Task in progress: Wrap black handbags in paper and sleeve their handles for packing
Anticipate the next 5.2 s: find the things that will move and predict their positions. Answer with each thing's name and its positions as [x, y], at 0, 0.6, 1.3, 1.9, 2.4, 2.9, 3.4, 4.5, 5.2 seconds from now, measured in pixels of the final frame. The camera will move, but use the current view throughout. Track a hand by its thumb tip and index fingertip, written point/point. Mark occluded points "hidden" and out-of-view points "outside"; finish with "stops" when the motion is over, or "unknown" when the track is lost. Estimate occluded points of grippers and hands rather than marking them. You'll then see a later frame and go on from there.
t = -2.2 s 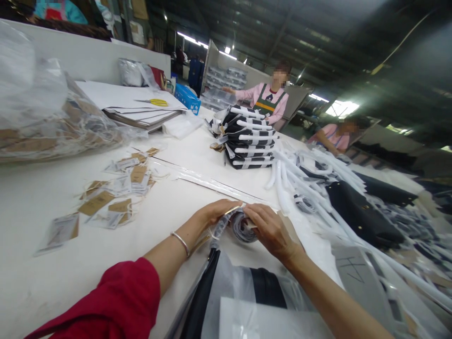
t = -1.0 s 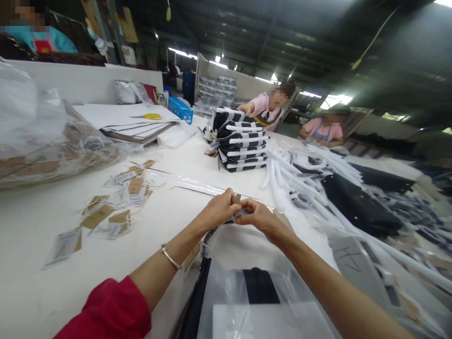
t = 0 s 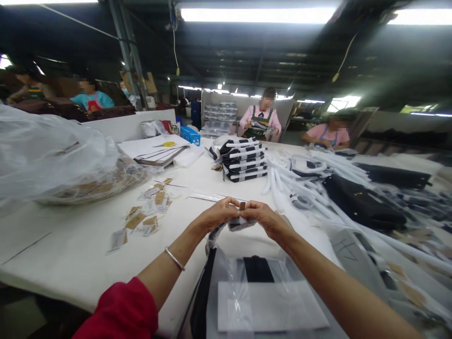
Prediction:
coiled plastic-sleeved bag strap: [241, 220] [238, 226] [239, 228] [241, 230] [239, 227] [240, 225] [242, 228] [242, 240] [237, 235]
left hand: [240, 217]/[240, 207] [239, 227]/[241, 214] [239, 220]/[240, 213] [243, 222]/[238, 213] [243, 226]/[236, 214] [242, 228]/[243, 220] [242, 231]/[244, 223] [247, 228]/[241, 220] [240, 219]/[238, 218]
right hand: [240, 214]/[246, 215] [241, 219]/[239, 219] [243, 229]/[236, 220] [240, 222]/[236, 213] [240, 217]/[241, 216] [239, 216]/[246, 218] [241, 216]/[246, 218] [247, 227]/[245, 229] [245, 231]/[236, 223]

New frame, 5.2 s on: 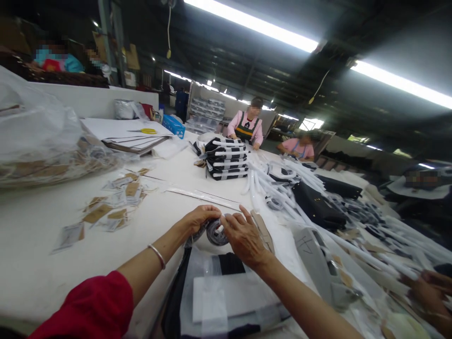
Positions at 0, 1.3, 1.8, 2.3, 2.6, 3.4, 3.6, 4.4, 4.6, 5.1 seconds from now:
coiled plastic-sleeved bag strap: [218, 232] hidden hidden [221, 222] [220, 222] [219, 213] [218, 216] [217, 224] stops
piece of clear tape: hidden hidden [352, 294] [349, 280] [258, 234] [223, 214] [220, 216] [218, 216] hidden hidden
right hand: [226, 228]/[218, 220] [351, 276]/[351, 281] [359, 299]/[356, 304] [353, 285]/[347, 282] [267, 234]/[263, 235] [223, 213]/[226, 224] [220, 218]/[223, 223] [221, 219]/[227, 214] [222, 215]/[217, 208] [224, 219]/[221, 208]

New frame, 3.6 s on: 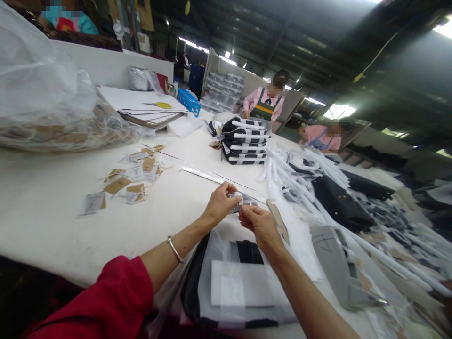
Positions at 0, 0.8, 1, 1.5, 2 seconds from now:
coiled plastic-sleeved bag strap: [239, 202] [235, 210] [235, 208] [235, 210] [246, 213]
left hand: [240, 198]/[237, 193] [238, 195]/[233, 195] [234, 190]/[232, 193] [215, 202]/[217, 196] [203, 215]/[212, 207]
right hand: [241, 204]/[242, 210] [240, 205]/[246, 201] [239, 200]/[234, 192] [239, 204]/[237, 192] [276, 232]/[270, 212]

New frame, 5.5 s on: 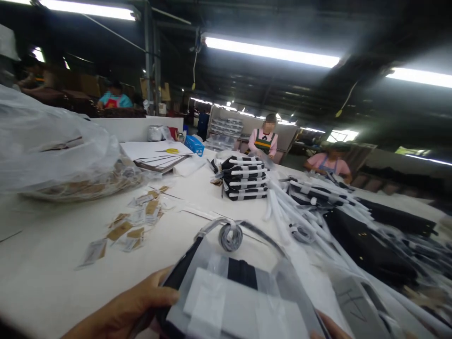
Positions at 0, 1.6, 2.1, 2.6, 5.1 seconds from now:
black handbag wrapped in white paper: [237, 297] [201, 193] hidden hidden [197, 187]
coiled plastic-sleeved bag strap: [230, 236] [202, 175] stops
black handbag with gold clasp: [371, 250] [371, 250] [371, 250] [371, 250] [376, 217]
left hand: [182, 298]/[197, 274] [197, 202]/[203, 192] unknown

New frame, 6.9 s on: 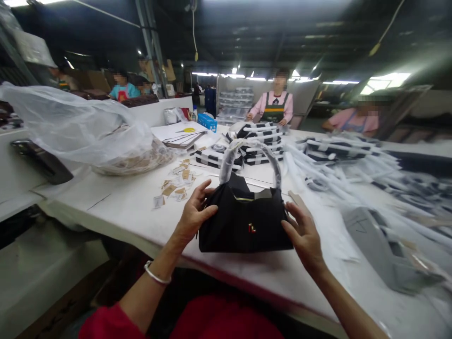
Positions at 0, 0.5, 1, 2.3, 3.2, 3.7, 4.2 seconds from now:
black handbag with gold clasp: [246, 221] [254, 253] [258, 223] [279, 212] [275, 218] [274, 216] [273, 214]
left hand: [216, 206]/[209, 183] [221, 270]/[222, 247] [268, 241]/[267, 228] [286, 236]/[280, 246] [290, 257]/[289, 260] [288, 254]/[285, 263] [287, 254]/[280, 265]
right hand: [284, 222]/[290, 205] [299, 261]/[299, 246] [276, 221]/[274, 208] [344, 253]/[339, 243] [303, 210]/[302, 208] [297, 206]/[299, 206] unknown

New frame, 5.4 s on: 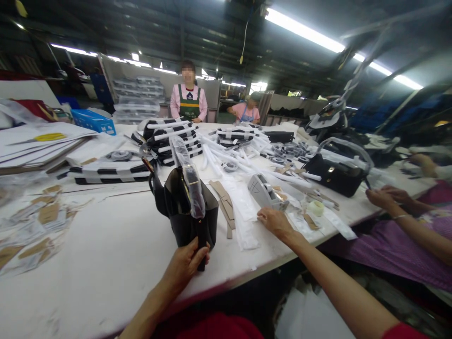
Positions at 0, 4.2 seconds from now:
black handbag with gold clasp: [191, 215] [152, 226]
sheet of white tissue paper: [244, 217] [248, 238]
left hand: [207, 247]/[207, 250] [235, 230]/[231, 233]
right hand: [261, 217]/[260, 219] [269, 224]/[264, 225]

